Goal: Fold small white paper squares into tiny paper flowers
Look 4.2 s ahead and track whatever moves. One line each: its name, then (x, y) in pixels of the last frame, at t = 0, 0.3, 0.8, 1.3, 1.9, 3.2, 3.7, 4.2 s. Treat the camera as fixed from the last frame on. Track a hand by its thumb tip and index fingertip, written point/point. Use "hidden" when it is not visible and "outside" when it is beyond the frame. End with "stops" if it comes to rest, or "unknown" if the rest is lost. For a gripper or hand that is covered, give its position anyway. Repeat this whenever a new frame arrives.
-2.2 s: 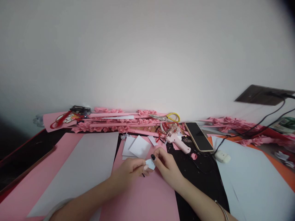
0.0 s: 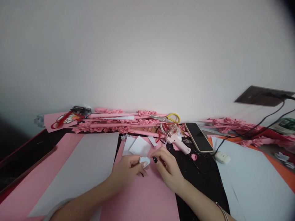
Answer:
small folded white paper: (145, 161) (144, 161) (144, 162) (145, 165) (146, 166) (148, 176) (148, 164) (145, 160)
left hand: (148, 163)/(148, 168) (148, 161)/(149, 167) (149, 163)/(150, 169) (149, 165)/(151, 171) (150, 166)/(151, 173) (152, 179)/(148, 183) (149, 167)/(148, 171) (147, 162)/(147, 166)
right hand: (156, 159)/(152, 160) (153, 161)/(148, 159) (152, 162)/(146, 162) (151, 165)/(144, 164) (152, 164)/(146, 166) (150, 169)/(157, 177) (157, 155)/(155, 162) (157, 156)/(154, 159)

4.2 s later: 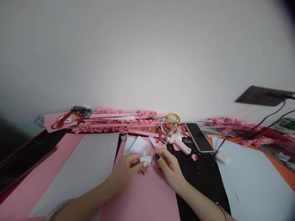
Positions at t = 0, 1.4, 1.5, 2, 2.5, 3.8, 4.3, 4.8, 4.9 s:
small folded white paper: (146, 160) (147, 162) (147, 162) (149, 161) (148, 161) (147, 162) (147, 168) (148, 163) (148, 164)
left hand: (147, 162)/(148, 166) (147, 167)/(146, 175) (148, 167)/(147, 174) (144, 158)/(150, 166) (146, 164)/(149, 166) (146, 163)/(141, 157) (150, 174)/(148, 160) (145, 167)/(144, 154) (144, 168)/(145, 155)
right hand: (157, 156)/(154, 160) (150, 162)/(150, 164) (151, 162)/(151, 164) (152, 159)/(154, 162) (151, 159)/(153, 162) (150, 159)/(153, 166) (148, 164)/(155, 170) stops

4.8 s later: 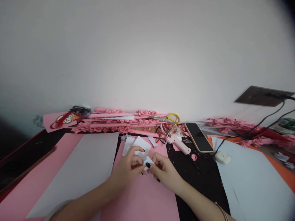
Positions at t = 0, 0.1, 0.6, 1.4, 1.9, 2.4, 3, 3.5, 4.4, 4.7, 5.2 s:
small folded white paper: (147, 163) (148, 164) (148, 172) (147, 164) (147, 163) (146, 161) (146, 161) (146, 161) (143, 162) (147, 164) (148, 173)
left hand: (144, 167)/(144, 154) (144, 168)/(145, 155) (148, 177)/(149, 159) (148, 169)/(149, 153) (147, 165)/(146, 166) (150, 164)/(145, 166) (150, 164)/(149, 165) (147, 159)/(149, 163) (148, 160)/(148, 162) (149, 167)/(150, 170) (151, 174)/(148, 180)
right hand: (148, 164)/(154, 169) (148, 165)/(153, 170) (147, 167)/(156, 174) (149, 162)/(153, 170) (150, 162)/(153, 164) (152, 162)/(153, 160) (152, 161)/(149, 161) (155, 161)/(147, 160) (155, 169)/(145, 161) (151, 166)/(150, 160) (149, 165)/(155, 174)

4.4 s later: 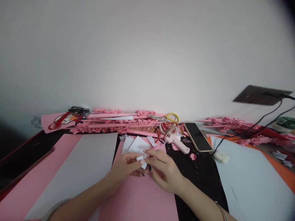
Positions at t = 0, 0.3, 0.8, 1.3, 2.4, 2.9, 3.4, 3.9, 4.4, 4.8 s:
small folded white paper: (142, 161) (145, 164) (147, 172) (146, 167) (147, 170) (147, 166) (147, 170) (148, 175) (146, 160) (145, 159)
left hand: (146, 160)/(147, 161) (148, 166)/(149, 170) (150, 174)/(147, 180) (150, 168)/(146, 176) (148, 171)/(144, 179) (149, 166)/(145, 175) (149, 170)/(146, 177) (150, 173)/(146, 183) (146, 161)/(145, 171) (146, 160)/(148, 166)
right hand: (154, 169)/(144, 161) (150, 166)/(148, 160) (148, 165)/(153, 174) (151, 164)/(141, 158) (148, 164)/(147, 171) (155, 161)/(143, 165) (147, 162)/(152, 169) (146, 166)/(154, 175) (158, 153)/(151, 156) (154, 155)/(149, 158)

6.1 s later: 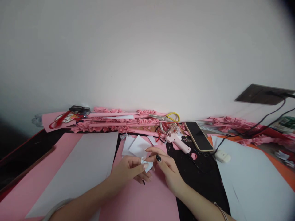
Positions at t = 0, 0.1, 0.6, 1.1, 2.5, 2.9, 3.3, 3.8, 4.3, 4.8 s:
small folded white paper: (147, 165) (147, 165) (147, 165) (149, 167) (149, 172) (149, 170) (147, 167) (149, 162) (146, 162) (146, 162)
left hand: (149, 164)/(149, 172) (149, 164)/(149, 172) (150, 164)/(150, 170) (151, 169)/(152, 175) (151, 174)/(150, 180) (150, 171)/(146, 179) (144, 174)/(141, 178) (146, 164)/(144, 157) (149, 163)/(152, 163) (147, 159)/(150, 162)
right hand: (158, 157)/(145, 160) (158, 158)/(145, 160) (160, 159)/(145, 161) (151, 159)/(152, 162) (149, 164)/(155, 175) (151, 160)/(158, 170) (148, 172)/(153, 175) (152, 161)/(150, 170) (151, 162)/(155, 173) (154, 161)/(147, 160)

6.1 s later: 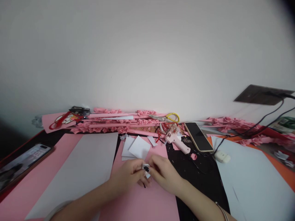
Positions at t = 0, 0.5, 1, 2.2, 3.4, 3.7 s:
small folded white paper: (147, 170) (149, 170) (149, 174) (149, 170) (146, 164) (144, 162)
left hand: (149, 171)/(149, 174) (151, 173)/(148, 179) (150, 176)/(147, 185) (151, 170)/(147, 180) (148, 164)/(148, 174) (147, 162)/(147, 171)
right hand: (150, 166)/(153, 171) (151, 162)/(150, 168) (146, 169)/(147, 172) (150, 163)/(150, 167) (151, 160)/(147, 165) (154, 162)/(144, 167)

